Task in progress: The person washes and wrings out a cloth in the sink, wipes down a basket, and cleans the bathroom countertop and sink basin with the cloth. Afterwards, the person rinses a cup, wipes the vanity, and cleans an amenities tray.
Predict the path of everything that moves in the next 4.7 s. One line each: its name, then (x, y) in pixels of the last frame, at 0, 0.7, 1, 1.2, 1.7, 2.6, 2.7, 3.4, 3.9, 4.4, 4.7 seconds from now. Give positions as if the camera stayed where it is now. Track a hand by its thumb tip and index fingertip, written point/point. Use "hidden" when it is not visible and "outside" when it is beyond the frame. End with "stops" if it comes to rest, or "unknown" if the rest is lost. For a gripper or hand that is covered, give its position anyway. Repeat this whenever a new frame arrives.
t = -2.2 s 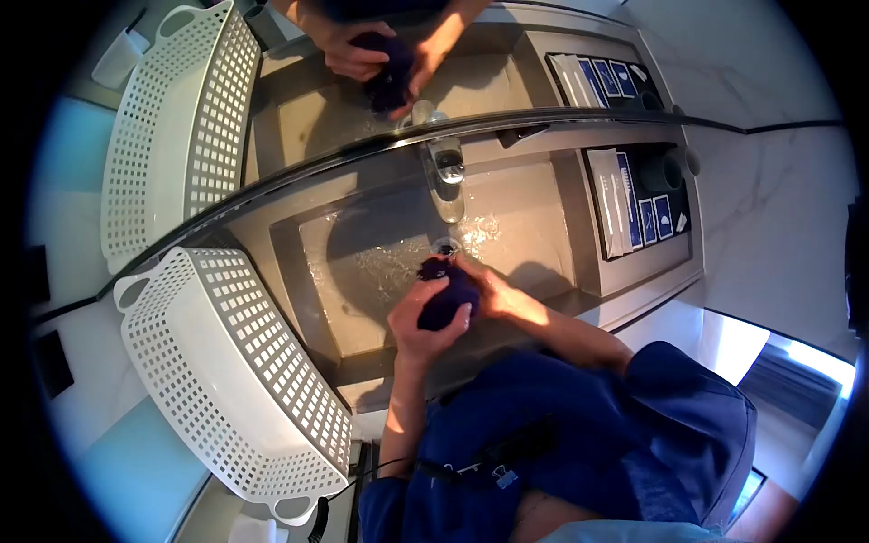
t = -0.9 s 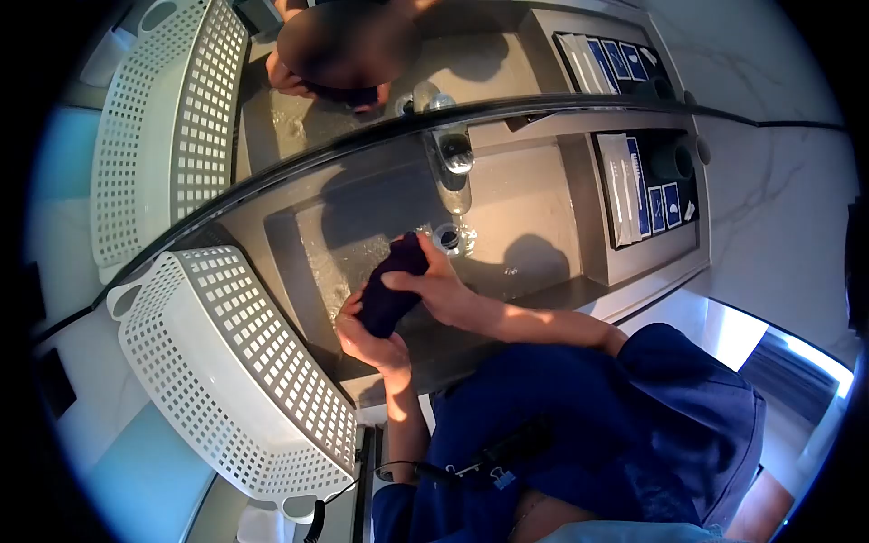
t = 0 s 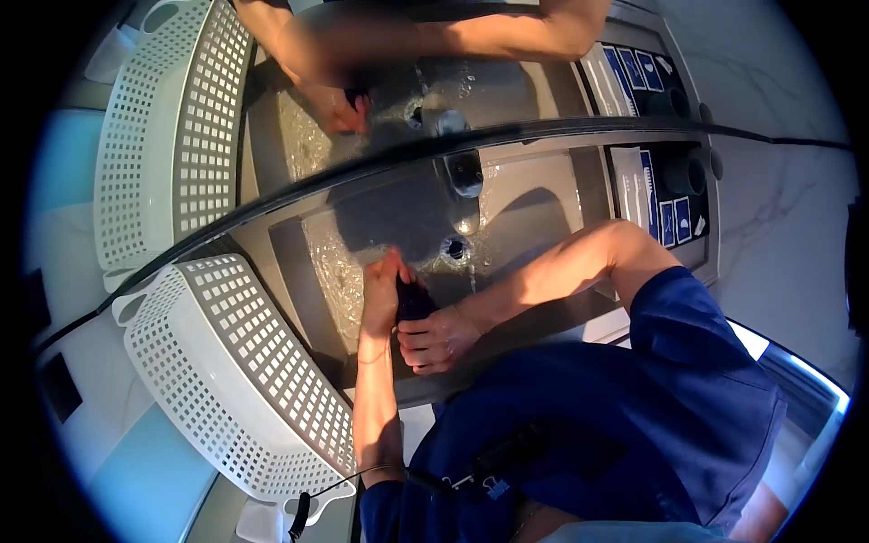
purple cloth: (414, 301) (418, 306) (444, 309) (437, 353) (488, 455) (251, 517) (244, 466) (212, 320) (306, 339) (266, 410) (347, 432)
white perforated plastic basket: (234, 380) (234, 380) (234, 380) (234, 380) (234, 380) (234, 380) (234, 380) (264, 395) (279, 405) (291, 410) (286, 409)
left hand: (394, 248)/(401, 279) (400, 261)/(402, 277) (419, 302)/(411, 307) (521, 340)/(523, 341) (490, 458)/(481, 463) (321, 512)/(316, 502) (262, 508)/(260, 498) (251, 483)/(235, 474) stops
right hand: (420, 361)/(418, 352) (427, 352)/(415, 347) (451, 269)/(444, 266) (432, 296)/(409, 294) (636, 296)/(608, 262) (282, 534)/(250, 506) (278, 474)/(249, 463) (227, 317)/(205, 315) (337, 357)/(298, 320) (287, 420)/(262, 409) (362, 431)/(359, 439)

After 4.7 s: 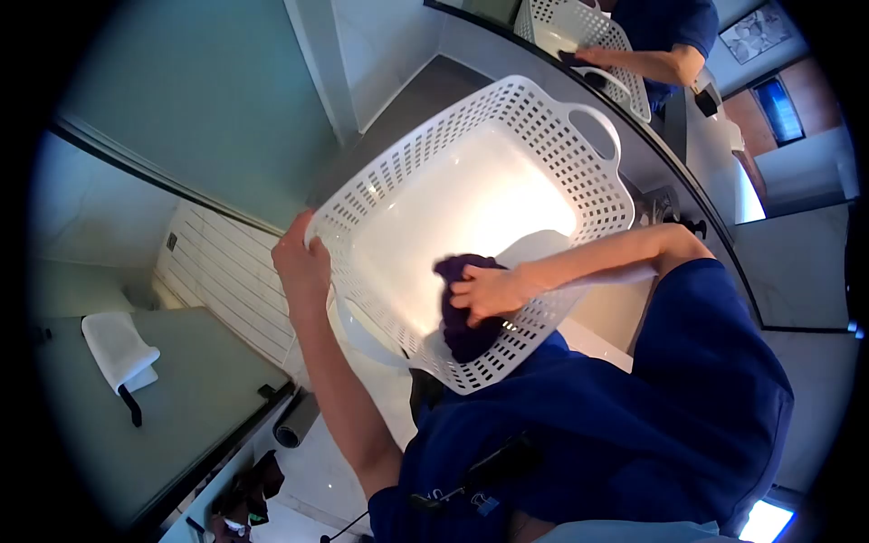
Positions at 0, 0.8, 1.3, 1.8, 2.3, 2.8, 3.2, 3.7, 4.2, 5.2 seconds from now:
purple cloth: (470, 304) (465, 232) (316, 459) (437, 405) (462, 403) (472, 379) (724, 244) (672, 150) (666, 196) (456, 196)
white perforated plastic basket: (464, 231) (345, 322) (302, 415) (344, 362) (391, 308) (407, 319) stops
left hand: (310, 242)/(311, 212) (235, 415)/(227, 399) (238, 484)/(228, 471) (297, 395)/(294, 386) (345, 335)/(342, 324) (379, 310)/(380, 304) (389, 230)/(369, 239) (394, 228)/(360, 239) (397, 231)/(375, 238) (390, 230)/(364, 236)
right hand: (495, 310)/(471, 321) (502, 249)/(450, 195) (320, 460)/(306, 448) (442, 407)/(437, 392) (465, 415)/(464, 403) (482, 400)/(475, 371) (720, 257)/(734, 241) (673, 166)/(677, 162) (657, 207)/(676, 194) (448, 225)/(446, 195)

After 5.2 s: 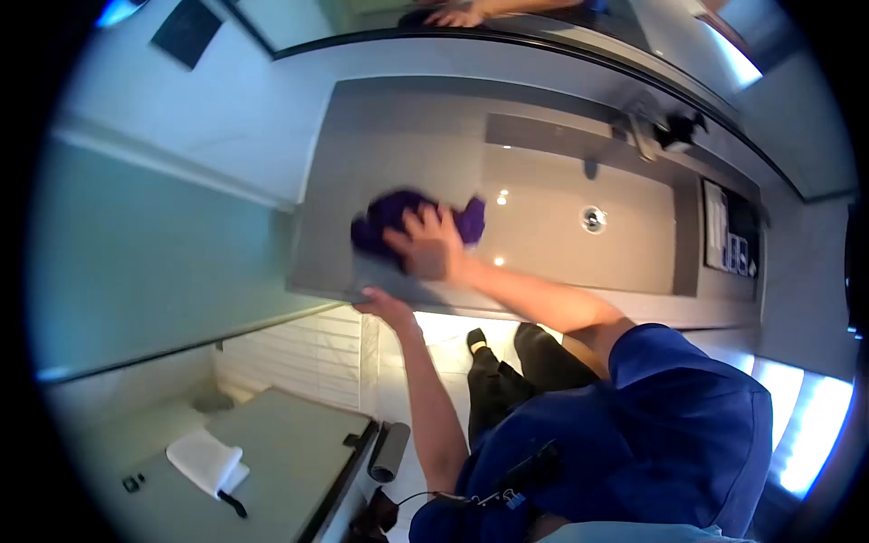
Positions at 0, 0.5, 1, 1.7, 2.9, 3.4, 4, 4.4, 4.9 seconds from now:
purple cloth: (405, 225) (669, 283) (702, 251) (686, 161) (772, 189) (661, 173) (592, 260) (594, 270) (589, 257)
left hand: (361, 288)/(349, 296) (366, 276)/(348, 302) (566, 249)/(557, 230) (667, 146)/(658, 112) (812, 111)/(782, 75) (537, 120)/(525, 58) (499, 245)/(494, 250) (501, 261)/(502, 254) (503, 220)/(490, 218)
right hand: (412, 257)/(393, 230) (660, 307)/(672, 282) (708, 258)/(708, 252) (678, 173)/(681, 152) (751, 287)/(726, 244) (698, 259)/(693, 241) (669, 258)/(668, 256) (669, 277)/(664, 264) (659, 230)/(666, 229)

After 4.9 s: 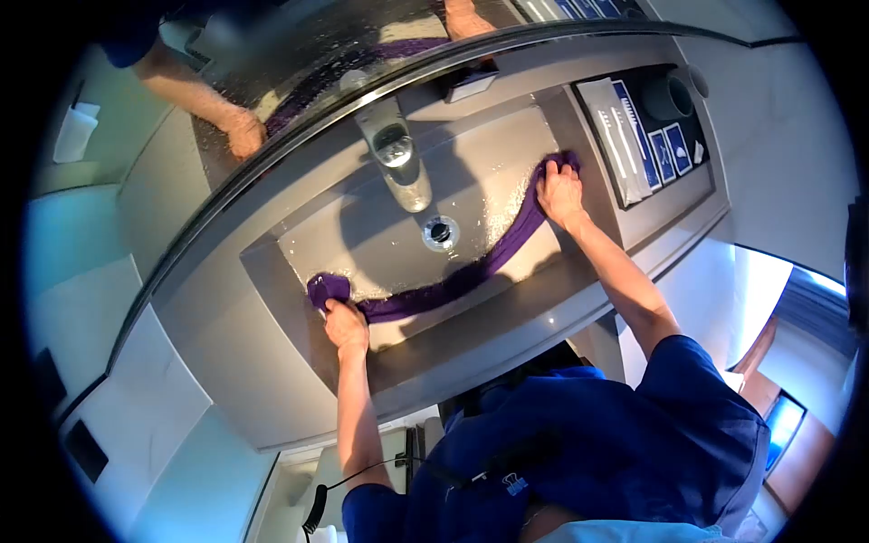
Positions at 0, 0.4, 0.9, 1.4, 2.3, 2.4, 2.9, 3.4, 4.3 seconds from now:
purple cloth: (455, 286) (450, 262) (466, 256) (458, 258) (457, 289) (466, 309) (443, 269) (452, 264) (431, 240)
left hand: (347, 304)/(336, 308) (367, 233)/(350, 229) (419, 185)/(415, 175) (413, 183)/(411, 172) (347, 338)/(328, 340) (357, 338)/(343, 340) (350, 234)/(336, 222) (406, 201)/(394, 198) (428, 245)/(402, 206)
right hand: (541, 181)/(551, 172) (497, 158)/(501, 137) (466, 177)/(450, 155) (430, 177)/(425, 162) (560, 210)/(548, 206) (568, 239)/(566, 232) (497, 179)/(491, 154) (408, 206)/(394, 193) (487, 255)/(477, 219)

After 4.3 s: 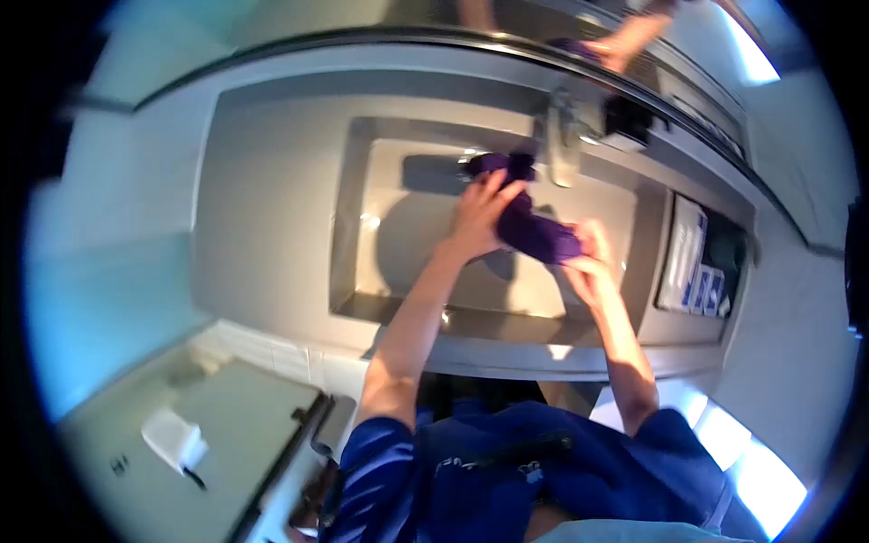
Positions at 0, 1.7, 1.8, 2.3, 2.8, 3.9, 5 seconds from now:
purple cloth: (527, 224) (235, 362) (246, 346) (214, 330) (198, 342) (212, 358) (249, 279)
left hand: (511, 231)/(524, 184) (230, 370)/(229, 364) (242, 351)/(242, 343) (210, 335)/(213, 324) (193, 327)/(197, 333) (196, 369)/(199, 370) (224, 317)/(223, 312)
right hand: (567, 262)/(578, 231) (236, 360)/(232, 355) (240, 340)/(240, 337) (207, 322)/(204, 316) (207, 364)/(205, 361) (217, 326)/(224, 337) (274, 313)/(261, 296)

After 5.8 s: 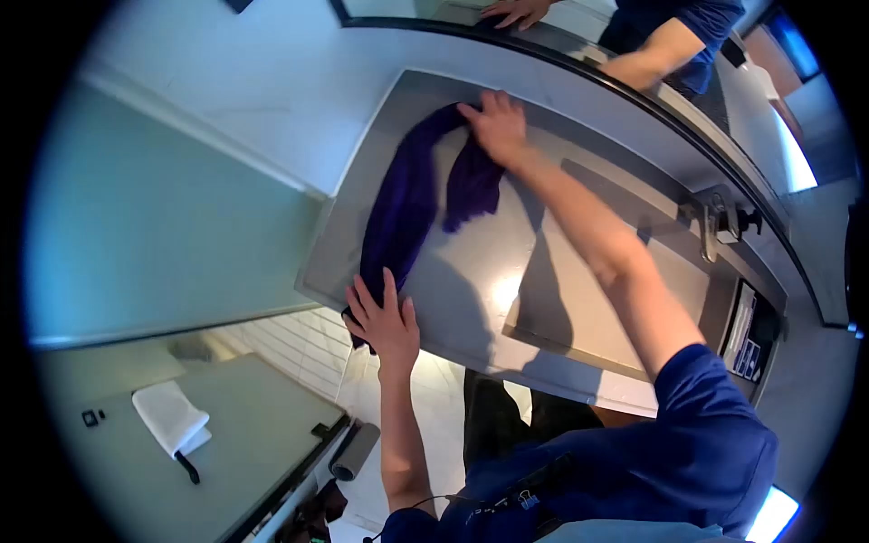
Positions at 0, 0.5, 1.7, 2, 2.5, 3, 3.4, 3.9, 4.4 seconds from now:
purple cloth: (411, 183) (586, 157) (548, 189) (537, 291) (632, 216) (697, 288) (675, 356) (577, 353) (616, 362)
left hand: (405, 301)/(386, 272) (505, 142)/(496, 120) (541, 210)/(542, 202) (530, 330)/(531, 322) (589, 193)/(582, 191) (698, 310)/(707, 291) (649, 349)/(659, 350) (530, 329)/(540, 327) (523, 320)/(525, 318)
right hand: (477, 118)/(464, 105) (672, 224)/(674, 207) (553, 220)/(561, 199) (546, 284)/(545, 260) (677, 240)/(680, 235) (706, 316)/(708, 318) (695, 376)/(693, 365) (579, 405)/(574, 388) (668, 379)/(674, 370)

